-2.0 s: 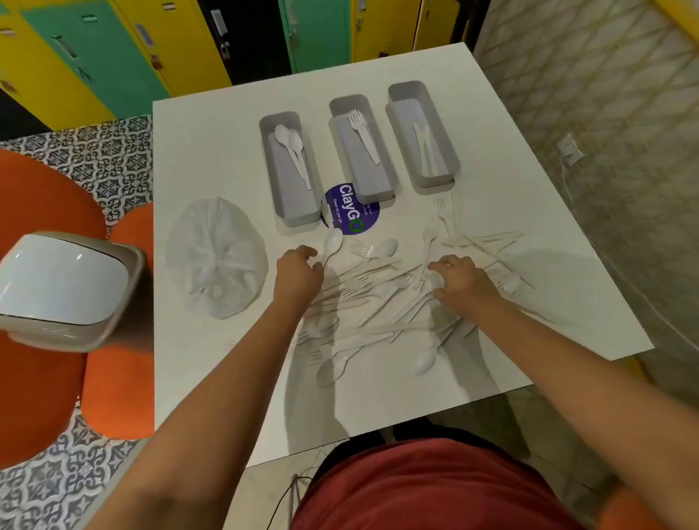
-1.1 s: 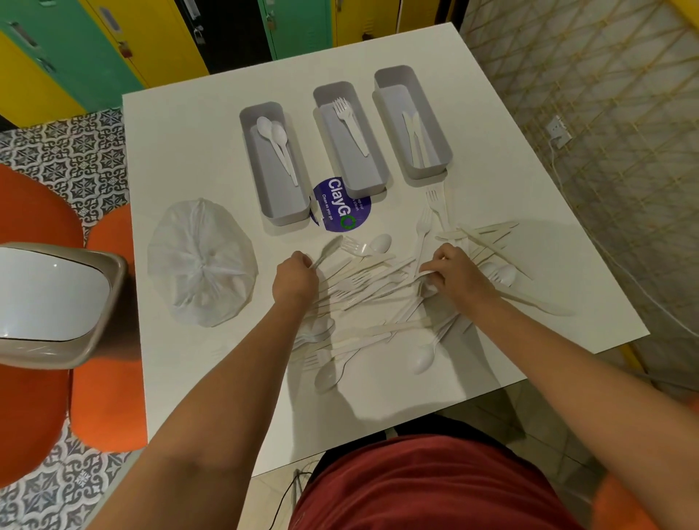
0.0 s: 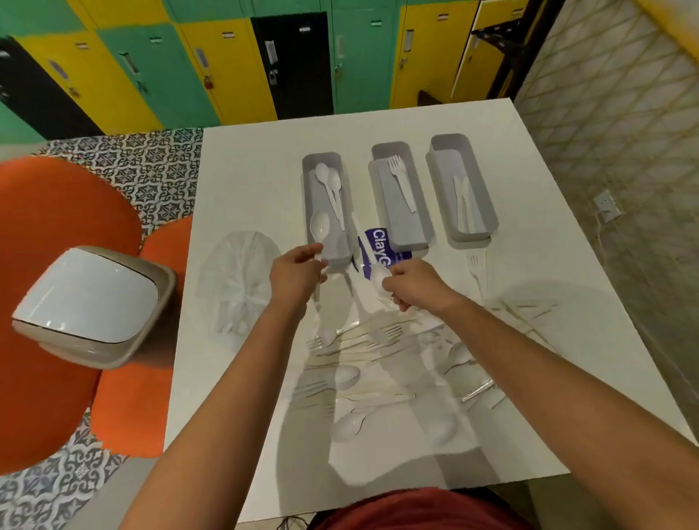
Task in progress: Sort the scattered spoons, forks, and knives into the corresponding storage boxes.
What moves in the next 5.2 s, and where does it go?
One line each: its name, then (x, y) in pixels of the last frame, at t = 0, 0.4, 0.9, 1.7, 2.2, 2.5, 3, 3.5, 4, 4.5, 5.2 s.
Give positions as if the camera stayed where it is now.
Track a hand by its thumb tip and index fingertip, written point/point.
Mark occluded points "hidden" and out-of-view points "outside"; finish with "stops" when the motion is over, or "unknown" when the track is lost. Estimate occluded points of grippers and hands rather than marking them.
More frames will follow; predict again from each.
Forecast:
white plastic spoon: (319, 251) (316, 248) (324, 214) (318, 210) stops
white plastic spoon: (370, 257) (337, 220) (328, 205) stops
white plastic fork: hidden hidden hidden hidden (364, 338) (362, 334) (353, 317) (374, 271) (390, 214) (388, 188) (385, 195)
white plastic fork: hidden hidden hidden hidden (387, 327) (392, 321) (399, 323) (420, 269) (413, 217) (392, 203) (392, 203)
left hand: (314, 269)/(317, 248) (314, 240)/(318, 234) (319, 206)/(318, 197) (345, 301)/(353, 294) (338, 347)/(337, 330) (334, 343)/(334, 330) (322, 338)/(332, 336) (357, 298)/(360, 289) (389, 236)/(390, 223) (399, 189)/(394, 186) (397, 299)/(401, 295)
right hand: (391, 287)/(391, 289) (352, 242)/(359, 241) (331, 203)/(342, 218) (409, 302)/(402, 298) (418, 331)/(410, 324) (421, 333)/(413, 323) (437, 331)/(427, 329) (462, 297)/(449, 291) (439, 235)/(439, 237) (416, 191)/(422, 185) (456, 300)/(463, 309)

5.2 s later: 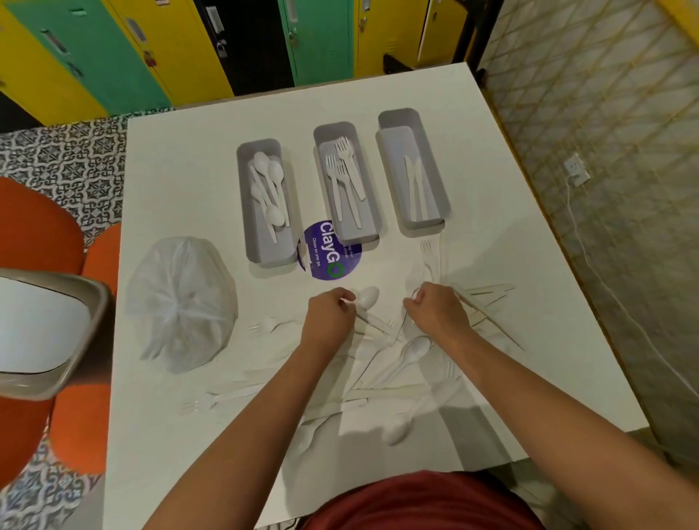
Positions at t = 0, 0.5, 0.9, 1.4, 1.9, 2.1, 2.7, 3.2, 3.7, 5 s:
white plastic spoon: (358, 306) (361, 301) (361, 298) (352, 278) (302, 258) (283, 240) (260, 186) (265, 183) stops
white plastic fork: (410, 295) (406, 296) (410, 296) (393, 279) (375, 243) (366, 222) (349, 182) (351, 191) stops
white plastic fork: (278, 323) (278, 323) (278, 323) (278, 323) (278, 323) (278, 323) (278, 323) (278, 323) (294, 318) (291, 267)
cream plastic knife: hidden hidden hidden hidden hidden hidden (320, 325) (320, 325) (320, 325) (342, 295)
left hand: (345, 304)/(351, 297) (367, 299)/(352, 283) (356, 290)/(356, 289) (359, 271)/(352, 275) (298, 250)/(301, 236) (281, 233)/(281, 228) (257, 191)/(261, 190) (279, 217)/(283, 205) (278, 322)/(286, 304) (288, 304)/(289, 279)
right hand: (409, 299)/(418, 307) (398, 305)/(407, 310) (414, 310)/(418, 317) (397, 289)/(388, 296) (379, 254)/(373, 256) (370, 244)/(363, 237) (356, 186)/(350, 187) (353, 215)/(347, 213) (344, 316)/(333, 307) (384, 301)/(375, 296)

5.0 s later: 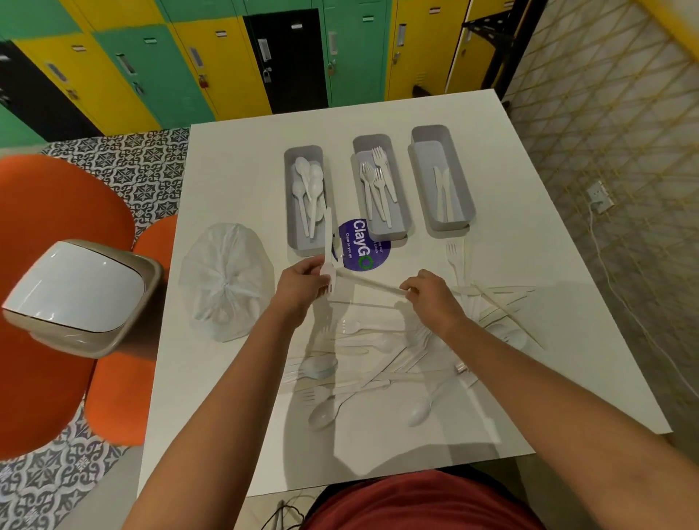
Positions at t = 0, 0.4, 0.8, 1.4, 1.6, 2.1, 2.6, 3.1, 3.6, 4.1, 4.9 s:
white plastic fork: (329, 251) (363, 228) (382, 207) (392, 204) (392, 204) (392, 204) (392, 204) (392, 204) (392, 204) hidden hidden
cream plastic knife: (371, 283) (429, 228) (453, 184) (447, 184) stops
white plastic fork: (371, 329) (371, 329) (371, 329) (371, 329) (371, 329) (371, 329) (373, 328) (372, 317) (369, 256) (374, 218) (372, 197)
white plastic fork: (454, 266) hidden hidden hidden hidden (451, 268) (438, 278) (437, 269) (433, 237) (407, 216) (387, 195)
left hand: (325, 283)/(327, 262) (364, 249)/(362, 239) (385, 215)/(379, 206) (384, 192)/(385, 188) (387, 207)/(393, 204) (369, 288)/(374, 282) (355, 334)/(359, 319) (344, 315)/(351, 317) (361, 279)/(363, 270) (376, 233)/(368, 227) (371, 199)/(368, 198)
right hand: (411, 290)/(403, 286) (439, 255)/(441, 251) (456, 218)/(458, 224) (452, 195)/(459, 195) (460, 222)/(458, 223) (462, 284)/(465, 282) (456, 294)/(453, 294) (454, 287)/(443, 286) (444, 261)/(436, 257) (423, 226)/(417, 220) (409, 200)/(406, 195)

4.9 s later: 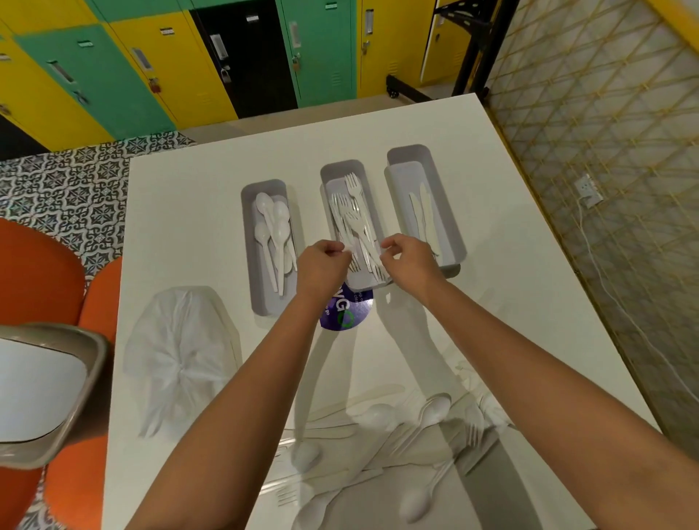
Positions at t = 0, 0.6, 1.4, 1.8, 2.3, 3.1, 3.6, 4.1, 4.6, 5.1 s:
cream plastic knife: (358, 402) (358, 402) (369, 400) (365, 398) (359, 396) (358, 373) (313, 326) (266, 297) (256, 280) (337, 263)
white plastic spoon: (413, 428) (413, 428) (413, 428) (416, 425) (414, 415) (419, 393) (394, 325) (317, 289) (275, 262) (266, 277)
left hand: (344, 255)/(341, 251) (348, 360)/(355, 349) (332, 406)/(340, 393) (321, 406)/(329, 398) (317, 411)/(329, 401) (327, 401)/(332, 389) (301, 370)/(305, 358) (267, 340)/(271, 327) (257, 320)/(260, 308) (331, 298)/(340, 286)
right hand: (388, 252)/(385, 243) (428, 355)/(416, 353) (440, 412)/(432, 398) (446, 407)/(432, 401) (444, 398)/(435, 390) (449, 363)/(438, 358) (440, 343)/(430, 335) (344, 307)/(341, 305) (284, 277)/(290, 278) (412, 302)/(416, 297)

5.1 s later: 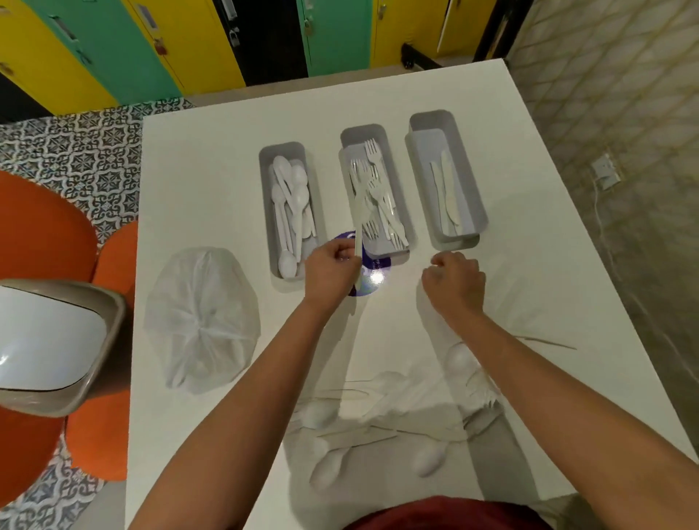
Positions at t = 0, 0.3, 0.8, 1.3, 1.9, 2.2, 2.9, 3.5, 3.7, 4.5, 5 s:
cream plastic knife: (358, 226) (413, 210) (450, 187) (444, 191) (444, 191) (444, 191) hidden hidden hidden hidden hidden
cream plastic knife: hidden hidden hidden hidden (488, 282) (471, 286) (438, 230) (438, 185) (432, 189) stops
cream plastic knife: (507, 310) (507, 310) (507, 310) (507, 310) (507, 310) (486, 311) (494, 210) (460, 185) (456, 190) stops
left hand: (352, 260)/(362, 248) (409, 245)/(411, 227) (450, 210)/(447, 196) (449, 233)/(455, 228) (467, 303)/(465, 289) (435, 303)/(437, 288) (438, 273)/(437, 258) (452, 200)/(451, 189) (455, 197)/(448, 185) (494, 323)/(498, 311) (494, 329)/(495, 325)
right hand: (431, 269)/(434, 265) (433, 279)/(473, 242) (428, 280)/(470, 240) (446, 273)/(468, 241) (518, 302)/(503, 288) (513, 299)/(506, 295) (516, 246)/(509, 237) (478, 195)/(479, 184) (484, 194)/(485, 183) (547, 313)/(538, 306) (551, 344)/(540, 332)

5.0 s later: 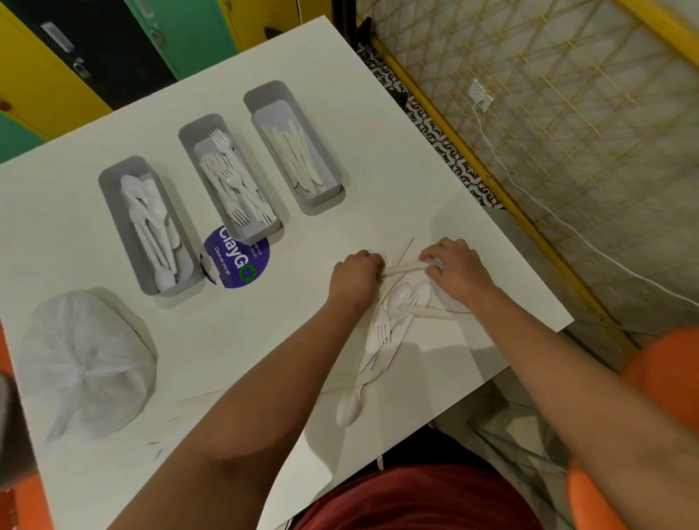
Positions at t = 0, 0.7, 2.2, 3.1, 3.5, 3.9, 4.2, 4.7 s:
cream plastic knife: (404, 269) (360, 267) (292, 173) (293, 162) stops
cream plastic knife: hidden (372, 270) (318, 161) (310, 153) stops
white plastic fork: (310, 344) (310, 344) (310, 344) (310, 344) (310, 344) (312, 339) (311, 342) (295, 322)
white plastic fork: (382, 315) (382, 315) (382, 315) (382, 315) (382, 315) (377, 302) (376, 303) (373, 291)
left hand: (375, 270)/(379, 266) (320, 282)/(329, 280) (295, 203)/(297, 197) (296, 204)/(298, 197) (309, 312)/(307, 306) (306, 350)/(304, 338) (293, 351)/(296, 341) (290, 329)/(292, 328)
right hand: (430, 266)/(421, 258) (402, 268)/(400, 255) (341, 188)/(342, 192) (329, 194)/(325, 194) (366, 260)/(365, 263) (369, 303)/(377, 298) (370, 320)/(377, 323) (377, 307)/(373, 315)

